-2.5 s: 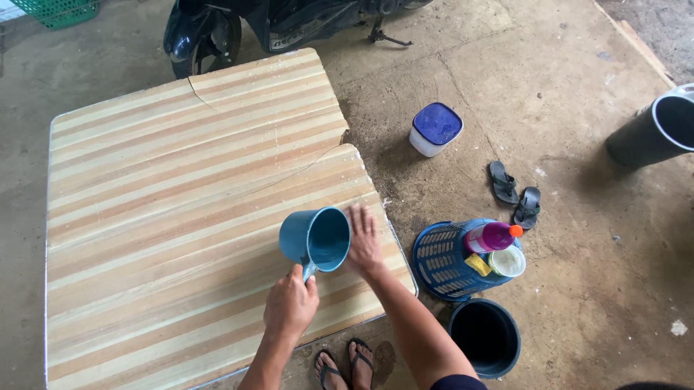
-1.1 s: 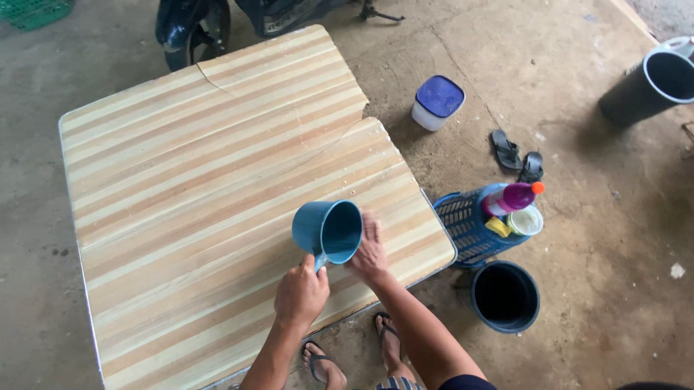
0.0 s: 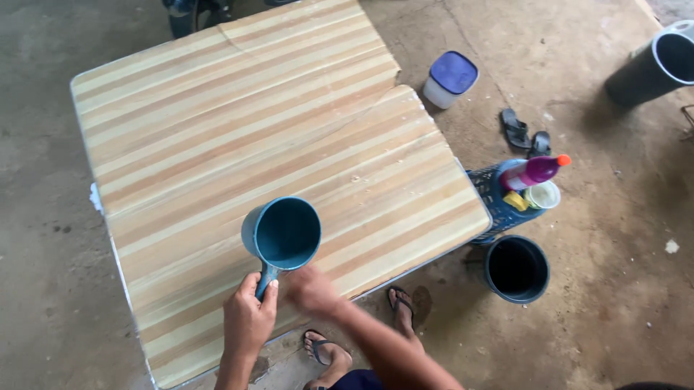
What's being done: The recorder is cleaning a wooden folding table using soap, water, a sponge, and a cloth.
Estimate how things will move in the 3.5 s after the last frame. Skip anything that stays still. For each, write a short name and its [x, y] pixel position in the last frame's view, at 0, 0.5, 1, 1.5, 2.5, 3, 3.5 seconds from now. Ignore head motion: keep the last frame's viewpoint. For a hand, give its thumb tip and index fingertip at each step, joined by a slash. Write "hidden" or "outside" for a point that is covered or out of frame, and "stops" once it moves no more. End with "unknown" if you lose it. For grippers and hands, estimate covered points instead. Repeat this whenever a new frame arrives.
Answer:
blue plastic water dipper: [282, 234] [229, 240] [232, 222] [224, 217] [292, 131] [321, 115] [345, 116]
left hand: [272, 279]/[266, 280] [231, 290]/[225, 291] [236, 267]/[227, 268] [213, 263]/[210, 265] [288, 170]/[281, 174] [318, 151]/[309, 150] [340, 154]/[332, 151]
right hand: [292, 293]/[288, 271] [410, 196]/[436, 177] [276, 241]/[284, 204] [373, 193]/[399, 169] [386, 155]/[429, 138] [352, 157]/[370, 132] [365, 168]/[377, 143]

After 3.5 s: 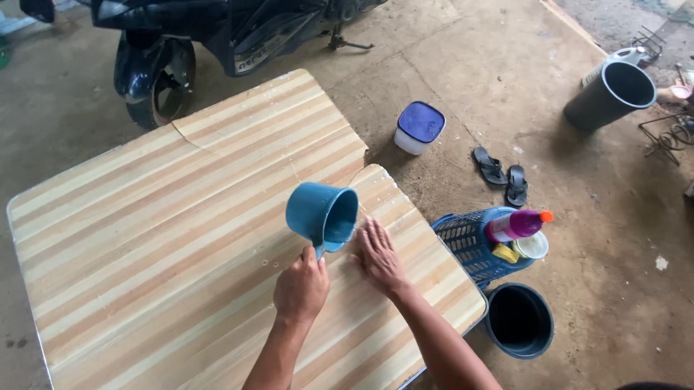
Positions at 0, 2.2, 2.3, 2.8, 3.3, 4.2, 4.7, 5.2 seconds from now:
blue plastic water dipper: [323, 216] [149, 389] [150, 388] outside outside outside outside outside
left hand: [323, 259]/[313, 257] outside outside outside outside outside outside outside
right hand: [351, 258]/[362, 227] [322, 265]/[359, 237] [241, 265]/[279, 228] [252, 306]/[279, 273] [219, 355]/[261, 322] outside [112, 321]/[149, 287] outside

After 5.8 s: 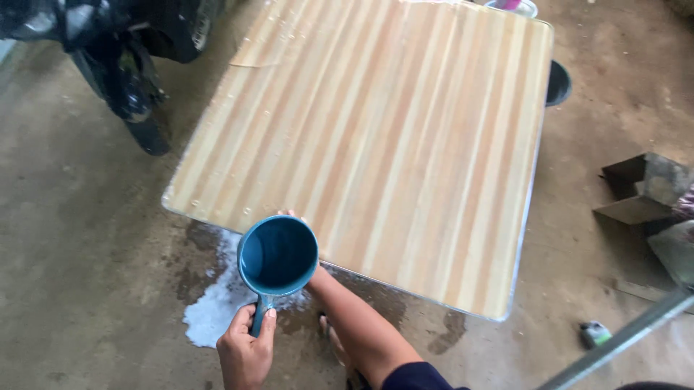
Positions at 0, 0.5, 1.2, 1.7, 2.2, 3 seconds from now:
blue plastic water dipper: [278, 257] [206, 240] [133, 288] [143, 270] [163, 261] [182, 236]
left hand: [271, 311]/[263, 311] [197, 298]/[195, 300] [132, 341]/[131, 343] [140, 325]/[140, 325] [165, 309]/[163, 312] [187, 276]/[183, 280]
right hand: [282, 237]/[287, 213] [405, 244]/[442, 224] [198, 203]/[227, 169] [276, 203]/[297, 171] [247, 170]/[275, 140] [367, 148]/[408, 130]

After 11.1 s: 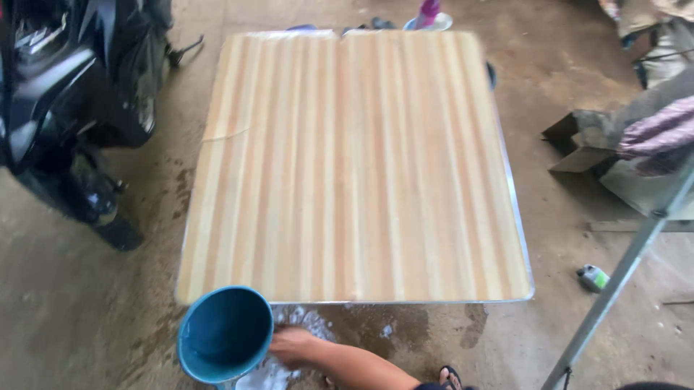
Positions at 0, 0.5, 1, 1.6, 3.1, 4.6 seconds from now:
blue plastic water dipper: hidden [348, 281] [551, 206] [563, 118] [502, 46] [487, 62]
right hand: [282, 353]/[273, 351] [497, 298]/[502, 307] [587, 234]/[590, 231] [566, 161]/[563, 162] [532, 54]/[529, 52] [536, 58]/[527, 60]

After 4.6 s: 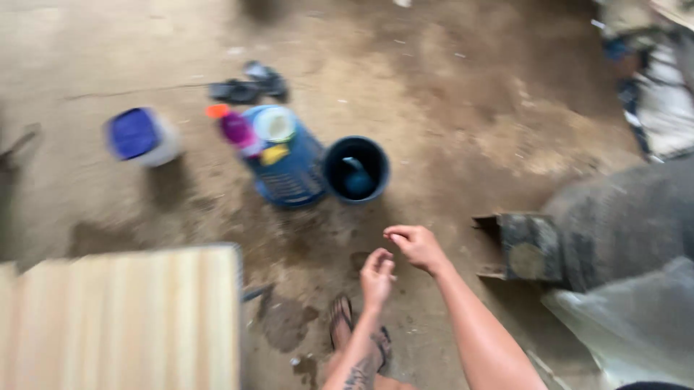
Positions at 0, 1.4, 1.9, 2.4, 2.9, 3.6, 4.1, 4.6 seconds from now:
left hand: [386, 258]/[383, 246] outside outside outside outside outside outside outside
right hand: [389, 237]/[383, 233] outside/[499, 374] outside outside outside outside outside outside

